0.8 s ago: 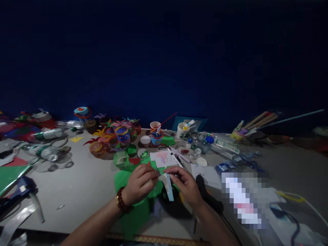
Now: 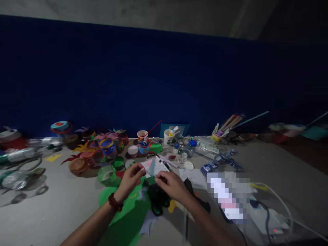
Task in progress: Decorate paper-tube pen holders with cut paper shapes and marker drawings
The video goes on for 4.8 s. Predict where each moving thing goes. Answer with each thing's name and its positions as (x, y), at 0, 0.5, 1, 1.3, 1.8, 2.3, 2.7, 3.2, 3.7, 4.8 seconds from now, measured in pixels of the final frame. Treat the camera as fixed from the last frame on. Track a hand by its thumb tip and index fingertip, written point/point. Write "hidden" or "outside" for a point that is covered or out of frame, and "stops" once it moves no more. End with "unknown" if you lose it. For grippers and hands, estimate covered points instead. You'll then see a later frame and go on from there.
white rectangular paper sheet: hidden hidden (180, 129) (180, 129) (196, 108) (135, 188) (123, 211) (124, 212) (124, 212) (138, 206)
lavender paper scrap: (148, 222) (148, 222) (148, 222) (148, 222) (148, 222) (148, 222) (148, 222) (147, 220) (148, 210) (159, 181)
left hand: (145, 169)/(144, 172) (145, 163)/(146, 159) (140, 173)/(142, 171) (138, 175)/(141, 175) (140, 177)/(143, 174) (123, 185)/(121, 179) (113, 201)/(115, 192) (115, 201)/(119, 192) (114, 203)/(119, 193) (129, 193)/(133, 185)
right hand: (158, 179)/(158, 183) (185, 142)/(183, 143) (182, 128)/(182, 125) (182, 126)/(183, 123) (206, 120)/(206, 121) (160, 204)/(163, 208) (161, 203)/(156, 195) (153, 222)/(149, 212) (157, 206)/(152, 202) (165, 178)/(161, 175)

